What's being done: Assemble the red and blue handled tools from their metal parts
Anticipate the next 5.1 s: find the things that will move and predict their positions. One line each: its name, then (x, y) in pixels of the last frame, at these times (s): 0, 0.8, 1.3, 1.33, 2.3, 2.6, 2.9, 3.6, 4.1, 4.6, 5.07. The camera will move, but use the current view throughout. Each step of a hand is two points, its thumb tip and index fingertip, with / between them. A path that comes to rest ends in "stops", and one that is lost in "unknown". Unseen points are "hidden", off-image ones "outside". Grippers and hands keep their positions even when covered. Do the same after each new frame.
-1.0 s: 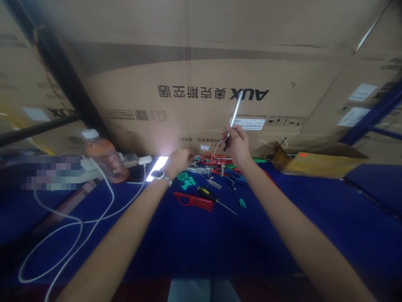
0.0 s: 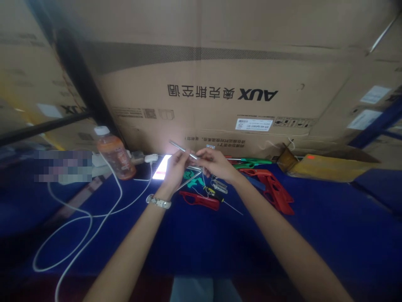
silver metal tube with wired lighter mechanism: (190, 154) (193, 166) (193, 166) (193, 166) (193, 166) (196, 168) (198, 170) (208, 170) (192, 167) stops
left hand: (193, 150)/(193, 155) (190, 158)/(189, 162) (187, 158)/(188, 161) (187, 158)/(188, 161) (191, 162)/(193, 157) (197, 164)/(198, 158) (198, 165)/(199, 156) (211, 174)/(214, 170) (200, 165)/(195, 167) (198, 164)/(193, 166) (197, 163)/(193, 166)
right hand: (194, 160)/(196, 157) (210, 177)/(210, 175) (210, 173)/(210, 178) (210, 174)/(211, 177) (216, 176)/(214, 174) (212, 178)/(210, 173) (211, 179)/(208, 172) (203, 193)/(206, 183) (218, 181)/(219, 178) (206, 197)/(205, 197) (221, 175)/(216, 173)

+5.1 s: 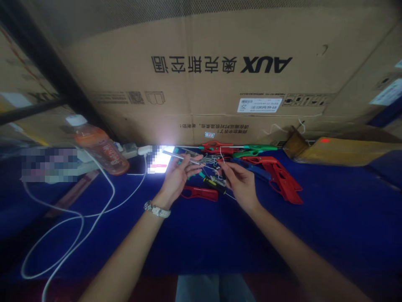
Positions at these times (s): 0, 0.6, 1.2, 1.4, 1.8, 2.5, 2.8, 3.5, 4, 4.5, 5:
silver metal tube with wired lighter mechanism: (188, 160) (189, 160) (189, 162) (190, 162) (192, 163) (192, 161) (195, 162) (198, 164) (197, 164) (195, 163) (207, 178)
left hand: (194, 154)/(189, 158) (195, 154)/(189, 157) (196, 155)/(192, 158) (197, 156)/(192, 158) (200, 159)/(195, 159) (198, 157)/(194, 159) (201, 159)/(197, 160) (205, 162)/(202, 163) (206, 163)/(201, 164) (205, 163)/(197, 180) (217, 176)/(211, 182)
right hand: (222, 166)/(216, 164) (217, 179)/(215, 184) (216, 185)/(218, 191) (214, 182)/(217, 189) (210, 178)/(214, 184) (210, 171)/(208, 167) (210, 171)/(209, 169) (214, 173)/(212, 171) (214, 174)/(213, 170) (215, 171)/(216, 173) (213, 180)/(211, 179)

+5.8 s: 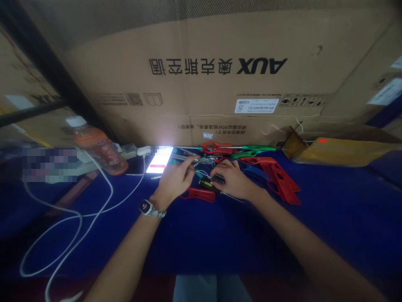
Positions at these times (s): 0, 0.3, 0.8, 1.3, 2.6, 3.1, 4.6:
silver metal tube with wired lighter mechanism: (192, 169) (188, 170) (184, 175) (183, 178) (183, 176) (183, 178) (185, 181)
red plastic handle shell: (199, 195) (199, 195) (199, 195) (199, 195) (199, 195) (199, 195) (187, 203)
left hand: (191, 167)/(197, 158) (185, 167)/(195, 158) (183, 175)/(192, 172) (181, 175)/(189, 172) (182, 175)/(188, 174) (183, 176)/(189, 176) (184, 179)/(191, 179)
right hand: (213, 183)/(210, 180) (212, 180)/(207, 177) (202, 194)/(198, 193) (204, 197)/(200, 195) (210, 194)/(208, 194) (208, 193)/(205, 192) (209, 197)/(205, 194)

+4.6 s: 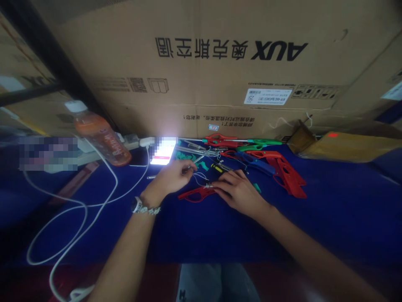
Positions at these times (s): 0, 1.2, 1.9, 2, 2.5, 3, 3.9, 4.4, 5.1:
silver metal tube with wired lighter mechanism: (191, 172) (197, 171) (196, 170) (197, 170) (205, 174) (202, 177) (208, 167) (207, 169) (203, 173)
red plastic handle shell: (198, 194) (211, 180) (210, 178) (210, 178) (213, 181) (210, 183) (214, 179) stops
left hand: (190, 170)/(197, 170) (201, 166)/(199, 171) (196, 170)/(201, 169) (196, 171)/(200, 171) (206, 176)/(214, 173) (209, 177)/(206, 177) (206, 176)/(209, 165) (209, 174)/(210, 166) (206, 178)/(208, 175)
right hand: (216, 189)/(211, 186) (222, 177)/(221, 176) (219, 180)/(219, 178) (219, 180)/(219, 178) (219, 180)/(219, 179) (218, 181)/(218, 179) (220, 173)/(219, 171) (220, 172)/(218, 170) (220, 169)/(216, 169)

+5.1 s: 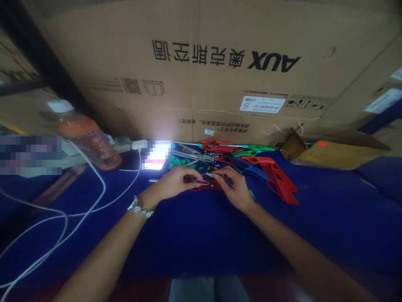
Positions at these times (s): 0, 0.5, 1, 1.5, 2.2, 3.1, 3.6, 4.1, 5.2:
red plastic handle shell: (207, 185) (207, 185) (207, 185) (207, 186) (205, 187) (198, 191) stops
left hand: (201, 185)/(203, 181) (204, 188)/(208, 182) (200, 187)/(201, 184) (203, 191)/(202, 187) (203, 188)/(202, 185) (201, 187)/(198, 186) (202, 189)/(200, 184) (200, 184)/(201, 186) (200, 189)/(199, 189)
right hand: (215, 176)/(212, 175) (216, 175)/(213, 174) (213, 178)/(210, 177) (211, 186)/(208, 185) (212, 190)/(209, 185) (205, 188)/(206, 188) stops

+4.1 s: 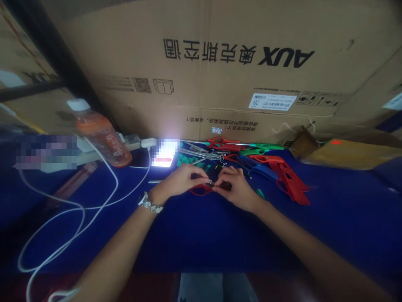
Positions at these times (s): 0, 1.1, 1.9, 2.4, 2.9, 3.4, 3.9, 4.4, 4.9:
silver metal tube with wired lighter mechanism: (203, 183) (204, 184) (199, 186) (200, 189) (203, 189) stops
left hand: (208, 181)/(209, 183) (209, 186)/(207, 186) (198, 189)/(197, 187) (202, 196)/(202, 187) (202, 189)/(204, 189) (205, 191)/(205, 191) (204, 193)/(203, 194) stops
right hand: (213, 189)/(217, 189) (213, 188)/(214, 187) (209, 188)/(210, 189) (208, 192)/(208, 191) (207, 189)/(208, 190) (210, 191)/(205, 188) (218, 194)/(210, 191) stops

